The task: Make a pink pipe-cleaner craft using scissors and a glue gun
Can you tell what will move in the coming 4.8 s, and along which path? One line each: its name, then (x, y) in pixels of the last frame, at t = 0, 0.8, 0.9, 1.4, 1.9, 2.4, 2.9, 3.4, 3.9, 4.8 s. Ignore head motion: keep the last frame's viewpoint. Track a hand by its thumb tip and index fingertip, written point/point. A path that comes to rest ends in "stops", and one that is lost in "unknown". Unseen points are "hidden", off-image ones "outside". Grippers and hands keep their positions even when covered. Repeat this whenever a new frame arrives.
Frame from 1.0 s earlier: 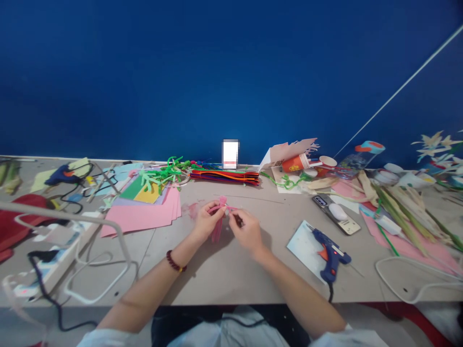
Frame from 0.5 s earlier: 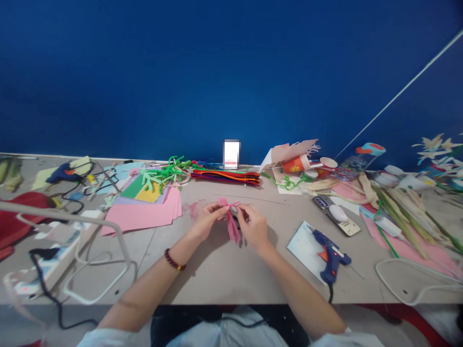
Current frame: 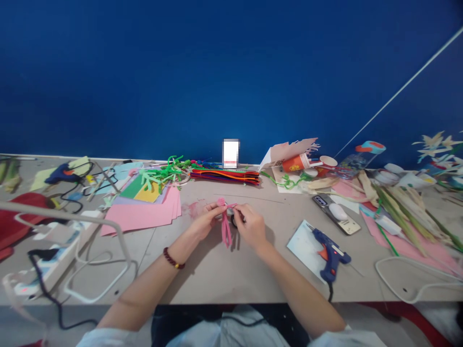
pink pipe-cleaner craft: (225, 219) (226, 216) (226, 216) (224, 209) (221, 219) (220, 215) (222, 224) (224, 222) (221, 224) (226, 215)
left hand: (227, 208)/(225, 209) (227, 208)/(226, 207) (228, 207)/(226, 208) (227, 211)/(229, 212) (229, 219)/(226, 221) (226, 207)/(223, 206) (228, 211)/(226, 213) (234, 215)/(232, 212) (226, 209)/(225, 211) (233, 215)/(231, 217)
right hand: (236, 211)/(231, 211) (235, 213)/(230, 213) (235, 214)/(230, 213) (234, 216)/(229, 216) (232, 214)/(232, 219) (231, 216)/(226, 220) (235, 215)/(227, 211) (234, 211)/(234, 214) (237, 212)/(230, 209) (231, 215)/(233, 220)

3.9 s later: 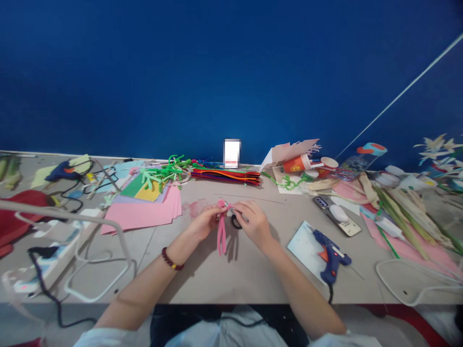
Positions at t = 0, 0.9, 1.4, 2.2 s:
pink pipe-cleaner craft: (221, 224) (226, 215) (220, 227) (223, 221)
right hand: (237, 212)/(230, 209) (232, 215)/(233, 220) (235, 214)/(229, 212) (234, 210)/(234, 211)

